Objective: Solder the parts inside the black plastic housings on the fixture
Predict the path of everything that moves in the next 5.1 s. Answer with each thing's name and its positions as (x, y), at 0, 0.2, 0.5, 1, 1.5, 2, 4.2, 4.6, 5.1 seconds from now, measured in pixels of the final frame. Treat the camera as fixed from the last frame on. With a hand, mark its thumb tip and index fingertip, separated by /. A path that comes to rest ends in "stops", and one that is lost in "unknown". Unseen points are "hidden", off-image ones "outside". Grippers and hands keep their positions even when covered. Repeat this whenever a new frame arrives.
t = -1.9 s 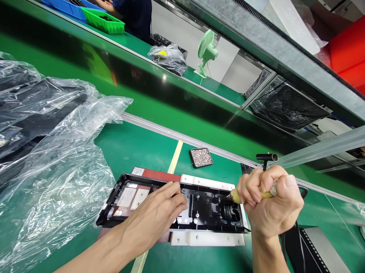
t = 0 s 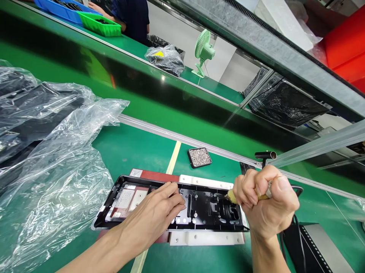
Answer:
yellow-handled soldering iron: (248, 195) (246, 194) (248, 194) (251, 193) (262, 196) (243, 225) hidden hidden (235, 220)
right hand: (275, 173)/(261, 195) (272, 172)/(260, 196) (270, 172)/(261, 194) (277, 174)/(270, 193) (308, 179)/(293, 200) (297, 201)/(277, 235) (230, 194)/(236, 172) (222, 195)/(234, 166) (235, 207)/(219, 202)

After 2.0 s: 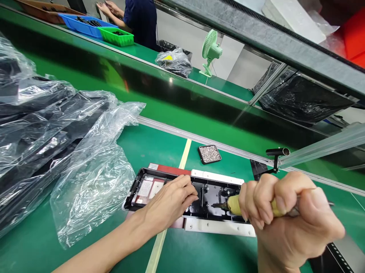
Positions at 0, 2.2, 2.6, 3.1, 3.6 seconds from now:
yellow-handled soldering iron: (254, 206) hidden hidden (246, 200) (249, 196)
right hand: (304, 183)/(285, 213) (241, 182)/(246, 160) (234, 183)/(244, 156) (246, 186)/(231, 186) (246, 189)/(231, 193)

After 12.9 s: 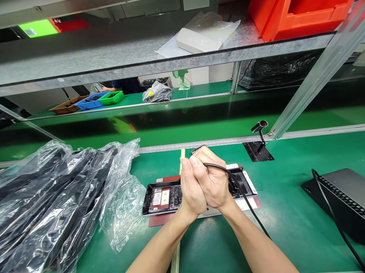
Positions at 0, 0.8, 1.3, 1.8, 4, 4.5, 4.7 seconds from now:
left hand: (186, 160)/(201, 173) (188, 156)/(189, 173) (187, 156)/(192, 175) (195, 145)/(192, 170) unknown

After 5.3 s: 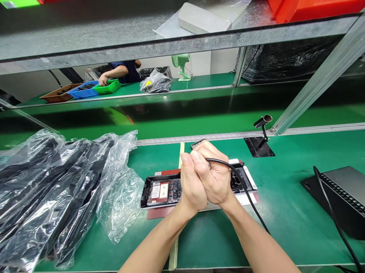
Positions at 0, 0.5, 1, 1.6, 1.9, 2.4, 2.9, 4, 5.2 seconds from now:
yellow-handled soldering iron: (203, 168) (204, 169) (204, 168) (203, 169) (195, 175) (195, 178) (197, 179) (200, 181) (198, 182)
right hand: (194, 154)/(195, 172) (194, 154)/(196, 172) (195, 155)/(197, 172) (200, 152)/(185, 162) (203, 151)/(195, 169) (209, 151)/(201, 168) (210, 156)/(203, 171) (218, 160)/(205, 175) (218, 161)/(203, 178)

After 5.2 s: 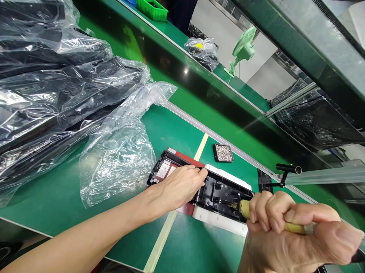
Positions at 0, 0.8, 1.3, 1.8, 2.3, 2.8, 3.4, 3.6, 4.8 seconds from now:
right hand: (348, 229)/(295, 225) (338, 223)/(296, 226) (345, 225)/(295, 226) (338, 223)/(293, 225) (337, 223)/(291, 224) (338, 222)/(290, 223) (343, 224)/(290, 224) (341, 225)/(291, 225) (335, 222)/(290, 225)

